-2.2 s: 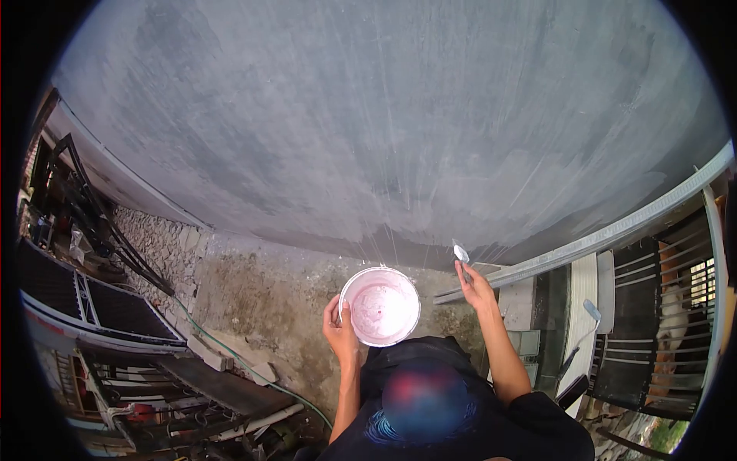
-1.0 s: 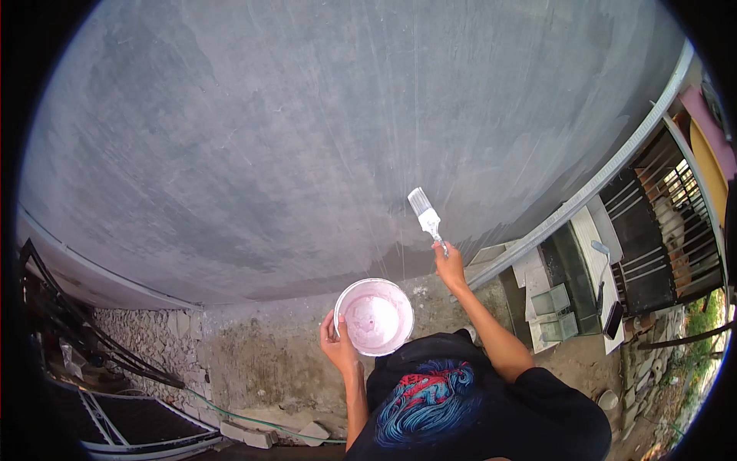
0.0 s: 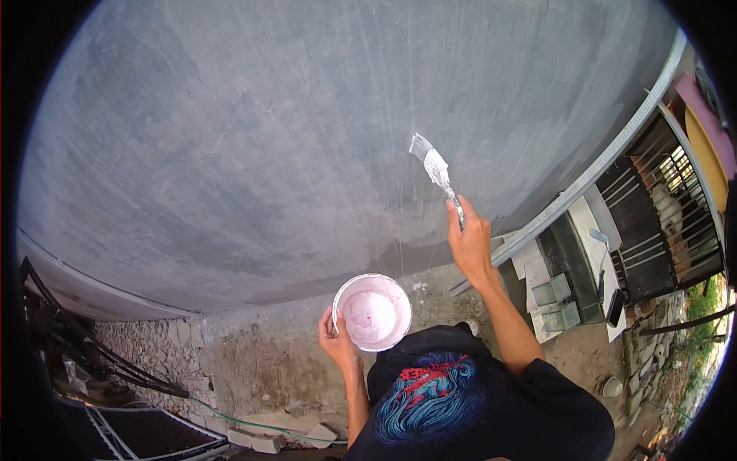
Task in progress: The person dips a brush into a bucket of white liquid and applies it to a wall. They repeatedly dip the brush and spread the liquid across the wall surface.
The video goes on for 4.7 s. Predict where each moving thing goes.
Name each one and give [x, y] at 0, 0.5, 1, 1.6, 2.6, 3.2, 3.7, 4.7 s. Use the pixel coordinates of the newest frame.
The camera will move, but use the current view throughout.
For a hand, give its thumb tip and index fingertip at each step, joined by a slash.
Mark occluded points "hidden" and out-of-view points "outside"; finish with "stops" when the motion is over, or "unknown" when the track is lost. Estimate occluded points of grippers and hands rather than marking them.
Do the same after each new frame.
white-stained paintbrush: [438, 173] [432, 195] [430, 200] [437, 195] [434, 196] [434, 199] [433, 202] [451, 73]
right hand: [453, 208]/[457, 199] [445, 229]/[448, 219] [443, 232]/[446, 227] [450, 227]/[453, 222] [447, 230]/[451, 222] [447, 230]/[450, 225] [447, 232]/[451, 226] [478, 114]/[479, 108]

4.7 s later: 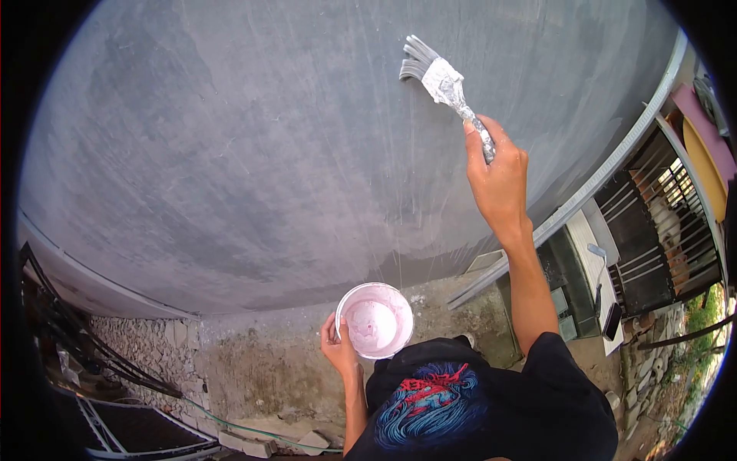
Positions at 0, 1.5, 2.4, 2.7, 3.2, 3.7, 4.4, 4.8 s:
white plastic paint bucket: [374, 320] [305, 347] [328, 346] [338, 335] [321, 316] [278, 322] [288, 318] [296, 324]
white-stained paintbrush: [447, 89] [334, 348] [366, 353] [388, 325] [350, 189] [371, 250] [347, 136] [387, 234]
left hand: [341, 320]/[334, 314] [291, 359]/[276, 350] [305, 359]/[292, 352] [308, 351]/[300, 347] [294, 328]/[287, 325] [252, 324]/[248, 321] [261, 318]/[258, 313] [268, 327]/[263, 324]
right hand: [471, 128]/[473, 122] [373, 357]/[350, 347] [404, 351]/[399, 340] [423, 333]/[423, 335] [376, 229]/[369, 243] [380, 266]/[377, 276] [366, 181]/[361, 197] [394, 254]/[392, 267]

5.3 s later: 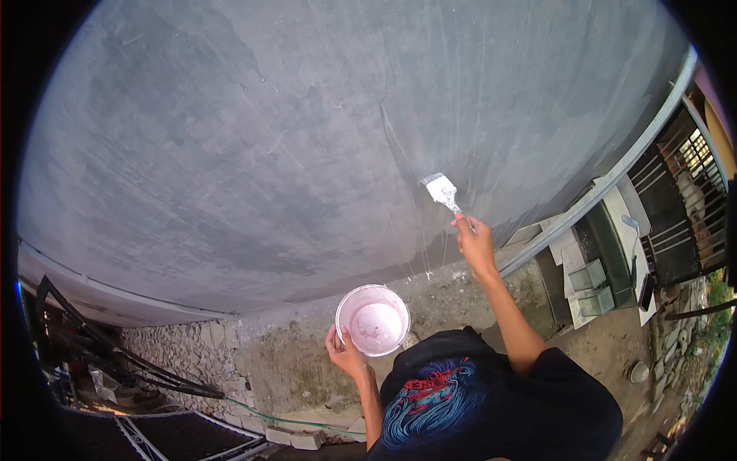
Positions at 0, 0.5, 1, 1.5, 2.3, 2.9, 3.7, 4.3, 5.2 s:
white plastic paint bucket: [372, 320] [372, 318] [366, 320] [360, 321] [361, 321] [365, 321] [334, 301] [326, 291] [329, 313]
white-stained paintbrush: [444, 194] [425, 161] [388, 106] [422, 244] [400, 183] [426, 220] [384, 278] [357, 297] [363, 192]
left hand: [343, 329]/[335, 326] [342, 326]/[335, 323] [337, 328]/[330, 325] [331, 329]/[324, 325] [331, 327]/[326, 324] [335, 328]/[329, 323] [301, 310]/[293, 303] [314, 310]/[295, 301] [300, 327]/[294, 323]

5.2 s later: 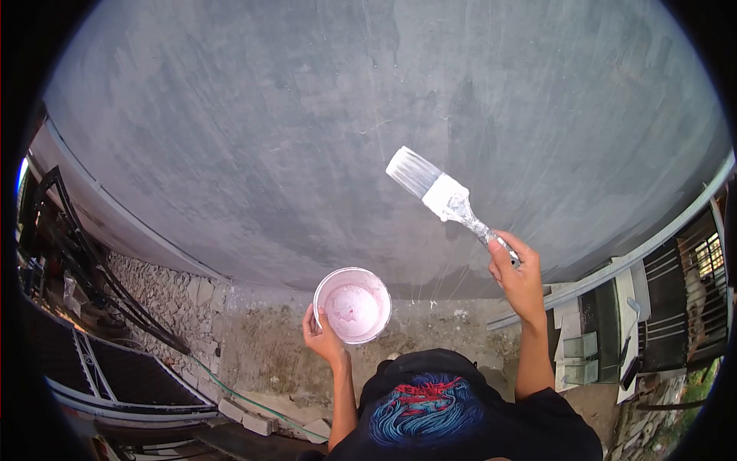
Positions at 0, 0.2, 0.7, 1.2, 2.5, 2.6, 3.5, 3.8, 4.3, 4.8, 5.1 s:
white plastic paint bucket: [352, 305] [357, 308] [345, 313] [345, 312] [342, 334] [344, 331] [367, 293] [371, 297] [367, 299] [353, 293] [360, 304]
white-stained paintbrush: [448, 199] [466, 139] [439, 262] [455, 175] [453, 283] [451, 278] [390, 313] [393, 313] [408, 311] [412, 269] [432, 148]
left hand: [319, 310]/[313, 305] [325, 311]/[318, 306] [314, 315]/[306, 310] [313, 310]/[308, 304] [312, 335]/[305, 329] unknown
right hand: [487, 243]/[479, 241] [494, 201]/[482, 202] [447, 281]/[439, 289] [470, 227]/[451, 233] [458, 289]/[453, 297] [455, 289]/[450, 298] [422, 335]/[415, 320] [422, 340]/[412, 325] [442, 328]/[443, 322] [437, 304]/[432, 315] [452, 211]/[442, 229]

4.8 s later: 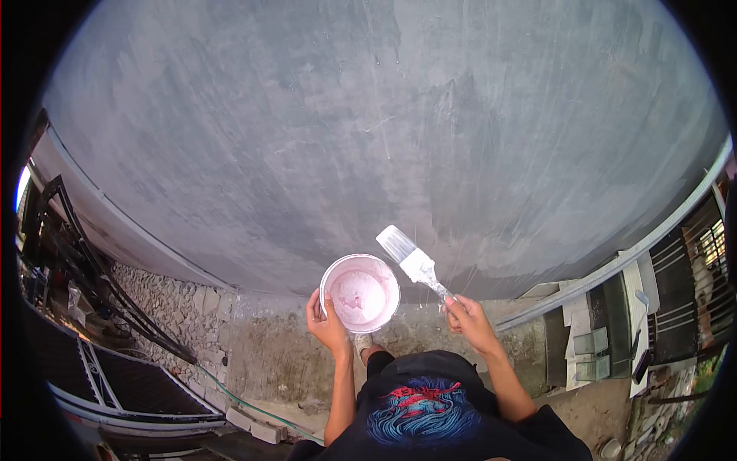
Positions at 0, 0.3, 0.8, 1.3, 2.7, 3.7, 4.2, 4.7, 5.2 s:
white plastic paint bucket: [360, 294] [367, 305] [347, 322] [356, 325] [352, 333] [343, 340] [341, 341] [341, 348] [313, 317]
white-stained paintbrush: [419, 266] [435, 140] [426, 268] [437, 146] [415, 137] [404, 245] [449, 120] [407, 251] [405, 163]
left hand: [326, 296]/[319, 290] [334, 305]/[328, 300] [316, 326]/[310, 322] [324, 327]/[316, 322] [320, 338]/[314, 332] [312, 344]/[306, 339] [311, 344]/[304, 340] [311, 352]/[304, 347] [283, 315]/[279, 309]
right hand: [447, 300]/[442, 313] [458, 201]/[448, 221] [432, 279]/[428, 291] [460, 199]/[445, 217] [439, 176]/[425, 200] [411, 262]/[408, 276] [463, 185]/[472, 161] [422, 280]/[421, 262] [416, 231]/[415, 201]

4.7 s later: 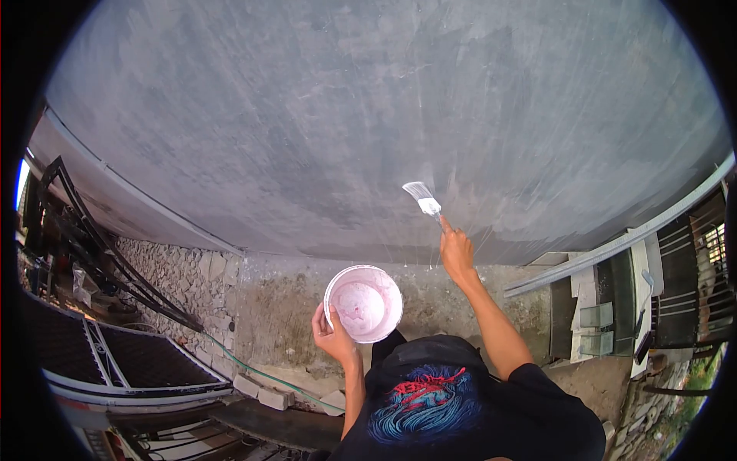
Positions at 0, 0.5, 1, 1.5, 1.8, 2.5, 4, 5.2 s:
white plastic paint bucket: [363, 304] [333, 273] [297, 248] [283, 237] [282, 240] [308, 254] stops
white-stained paintbrush: [430, 206] [445, 110] [410, 215] [300, 260] [300, 261] [393, 102] [387, 212] [358, 111]
left hand: [331, 310]/[323, 305] [301, 271]/[297, 266] [267, 244]/[264, 237] [267, 240]/[259, 226] [268, 250]/[257, 236] [277, 248]/[276, 243] stops
right hand: [444, 235]/[443, 218] [453, 178]/[455, 147] [419, 245]/[425, 232] [331, 292]/[318, 272] [327, 291]/[315, 271] [413, 170]/[417, 140] [400, 234]/[397, 217] [378, 180]/[372, 149]

